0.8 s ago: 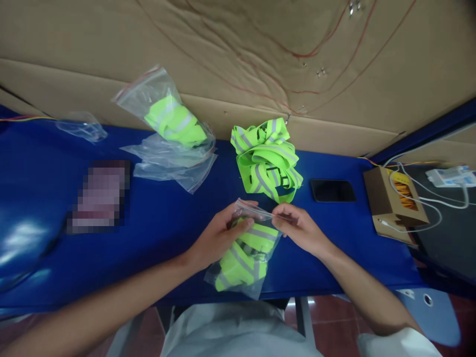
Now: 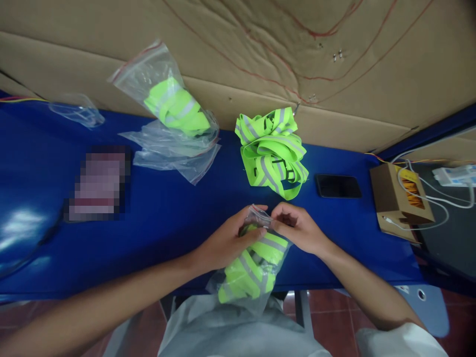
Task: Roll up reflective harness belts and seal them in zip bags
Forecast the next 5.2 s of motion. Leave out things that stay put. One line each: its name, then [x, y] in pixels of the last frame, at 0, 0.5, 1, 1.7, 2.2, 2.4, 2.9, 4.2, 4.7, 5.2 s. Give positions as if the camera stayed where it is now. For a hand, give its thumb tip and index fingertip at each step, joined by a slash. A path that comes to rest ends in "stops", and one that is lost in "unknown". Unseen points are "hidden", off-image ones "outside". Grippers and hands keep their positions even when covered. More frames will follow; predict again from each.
zip bag with rolled reflective belt: [251, 263] [252, 267] [248, 267] [246, 266] [246, 266] [244, 264] [241, 246] [240, 146] [236, 191] [224, 185]
empty clear zip bag: hidden hidden hidden hidden hidden hidden hidden [102, 132] [148, 137] [185, 157]
left hand: [270, 229]/[268, 209] [268, 224]/[269, 216] [265, 217]/[264, 224] [262, 219]/[261, 225] [265, 221]/[263, 227] [264, 219]/[262, 225] [250, 200]/[258, 212] outside [87, 118]/[86, 136] [136, 148]/[135, 159]
right hand: [268, 223]/[274, 225] [266, 226]/[275, 228] [266, 227]/[271, 232] [265, 227]/[267, 229] [265, 225]/[265, 225] [266, 227]/[269, 230] [275, 216]/[276, 220] [279, 151]/[293, 124] [260, 215]/[262, 213] [214, 212]/[223, 213]

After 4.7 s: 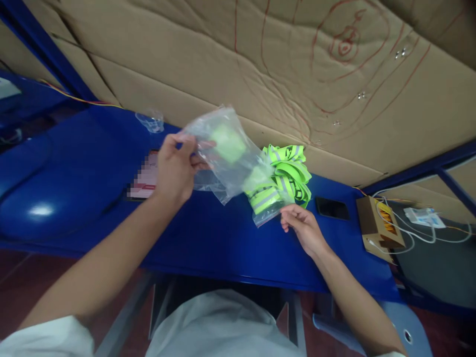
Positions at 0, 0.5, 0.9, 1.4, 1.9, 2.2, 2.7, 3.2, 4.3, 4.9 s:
zip bag with rolled reflective belt: [266, 194] [261, 189] [260, 194] [265, 136] [244, 166] stops
empty clear zip bag: [223, 151] [241, 166] [191, 128] [177, 132] [244, 187] [259, 203] [261, 209] [251, 221] [262, 213] [265, 228]
left hand: [201, 136]/[191, 144] [217, 156]/[208, 162] [148, 123]/[149, 126] [141, 118]/[143, 128] [245, 201]/[247, 202] [270, 233]/[285, 227] [273, 237]/[282, 208] [280, 231]/[266, 233] [271, 235]/[280, 202] [272, 268]/[282, 213]
right hand: [281, 214]/[279, 215] [253, 205]/[254, 210] [275, 220]/[258, 210] [281, 123]/[285, 113] [278, 224]/[276, 209] [290, 213]/[282, 216] [287, 218]/[285, 223] [281, 229]/[274, 233] [287, 219]/[280, 213] [290, 233]/[288, 232]

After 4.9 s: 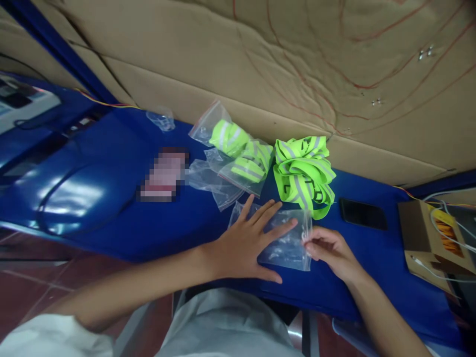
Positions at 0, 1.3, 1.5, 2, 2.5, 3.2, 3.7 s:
empty clear zip bag: [274, 236] [186, 262] [206, 260] [249, 250] [252, 240] [216, 235] [66, 258]
left hand: [280, 286]/[295, 221] [190, 270]/[198, 234] [207, 270]/[220, 235] [248, 262]/[264, 230] [255, 251]/[266, 219] [216, 244]/[209, 208] [101, 276]/[39, 239]
right hand: [303, 246]/[301, 244] [297, 230]/[290, 224] [300, 228]/[292, 223] [298, 239]/[288, 235] [288, 267]/[277, 256] [285, 254]/[278, 251] [228, 248]/[211, 241]

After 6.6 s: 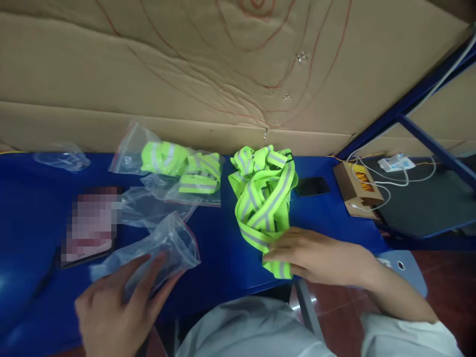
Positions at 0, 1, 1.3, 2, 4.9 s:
empty clear zip bag: [152, 260] [186, 227] stops
neon reflective harness belt with black buckle: hidden [320, 209] [307, 222] [289, 227] hidden
left hand: [171, 270]/[162, 250] [304, 209]/[300, 183] [289, 227]/[282, 208] [269, 242]/[272, 231] unknown

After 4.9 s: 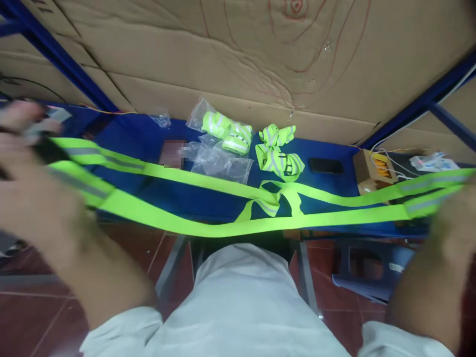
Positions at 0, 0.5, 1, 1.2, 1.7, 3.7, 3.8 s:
neon reflective harness belt with black buckle: hidden [261, 200] [259, 197] [259, 201] [281, 187] [273, 206] [273, 203]

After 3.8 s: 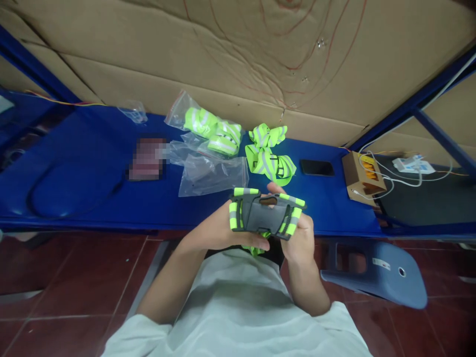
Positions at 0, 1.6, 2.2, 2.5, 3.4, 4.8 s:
neon reflective harness belt with black buckle: [265, 217] [269, 213] [263, 215] [263, 218] [275, 200] [275, 204]

